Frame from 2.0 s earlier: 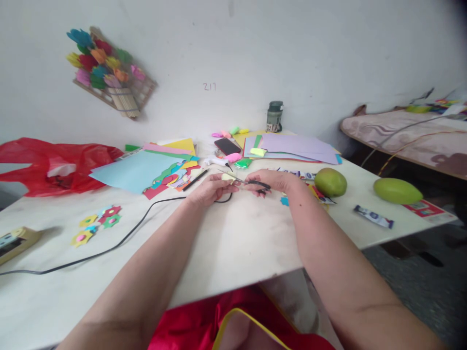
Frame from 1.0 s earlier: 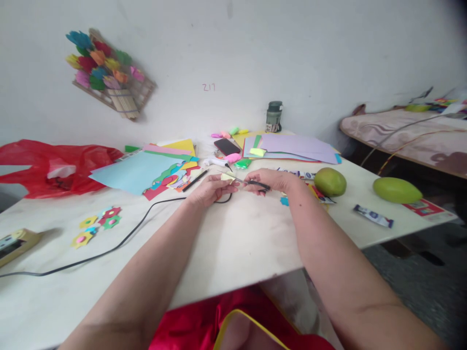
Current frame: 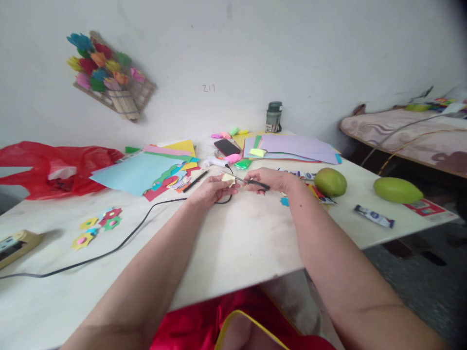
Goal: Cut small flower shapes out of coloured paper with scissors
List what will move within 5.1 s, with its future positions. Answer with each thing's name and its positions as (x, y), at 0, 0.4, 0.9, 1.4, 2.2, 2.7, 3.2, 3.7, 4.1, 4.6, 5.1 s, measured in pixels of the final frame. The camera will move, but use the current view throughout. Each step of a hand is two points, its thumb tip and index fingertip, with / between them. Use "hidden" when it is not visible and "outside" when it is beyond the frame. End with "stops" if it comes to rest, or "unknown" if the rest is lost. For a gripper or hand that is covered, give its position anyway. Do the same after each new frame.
right hand: (246, 191)/(245, 188) (247, 193)/(245, 189) (244, 195)/(243, 187) (242, 193)/(239, 181) stops

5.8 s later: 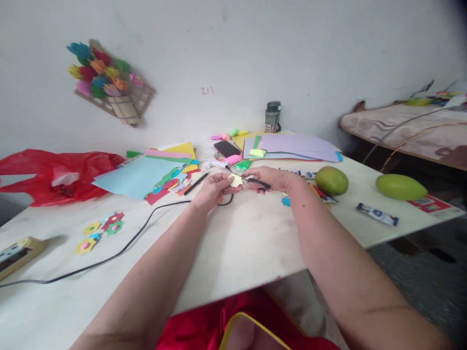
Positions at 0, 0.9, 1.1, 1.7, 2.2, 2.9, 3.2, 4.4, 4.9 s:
small pale yellow paper piece: (236, 181) (236, 181) (234, 180) (230, 177) (229, 178) stops
right hand: (244, 189)/(238, 182) (246, 186)/(242, 181) (247, 187)/(245, 182) (249, 186)/(246, 185) (247, 189)/(246, 187) (245, 189)/(246, 189) (245, 190)/(244, 189) stops

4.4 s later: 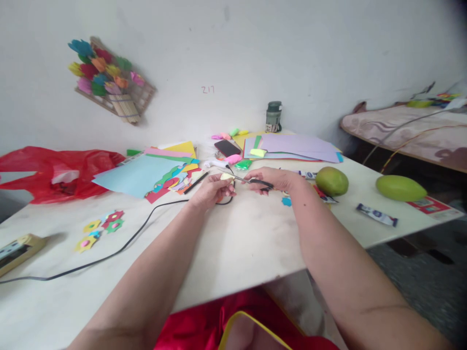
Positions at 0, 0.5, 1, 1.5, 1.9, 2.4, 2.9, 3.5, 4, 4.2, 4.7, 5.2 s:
right hand: (245, 191)/(244, 188) (246, 191)/(241, 186) (247, 192)/(241, 184) (246, 193)/(239, 181) stops

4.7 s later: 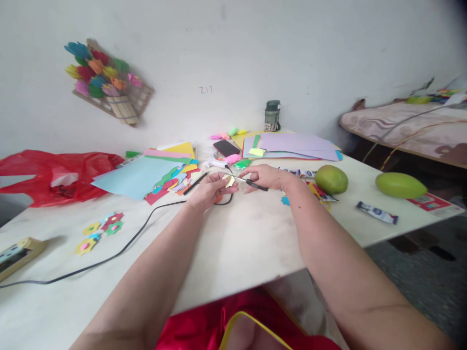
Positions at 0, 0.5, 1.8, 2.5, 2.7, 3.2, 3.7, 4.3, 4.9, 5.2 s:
left hand: (231, 179)/(229, 183) (230, 178)/(230, 182) (235, 179)/(232, 182) (236, 181)/(233, 182) (237, 182)/(233, 182) (237, 182)/(233, 182) (236, 181)/(233, 182) (238, 183)/(234, 182) (239, 186)/(233, 185) (236, 182)/(233, 183)
right hand: (244, 192)/(237, 179) (244, 192)/(236, 179) (243, 191)/(238, 179) (243, 188)/(239, 181) (242, 187)/(239, 181) (242, 189)/(239, 182) (243, 189)/(238, 181) (244, 186)/(241, 180) (244, 188)/(243, 185) (244, 189)/(243, 187)

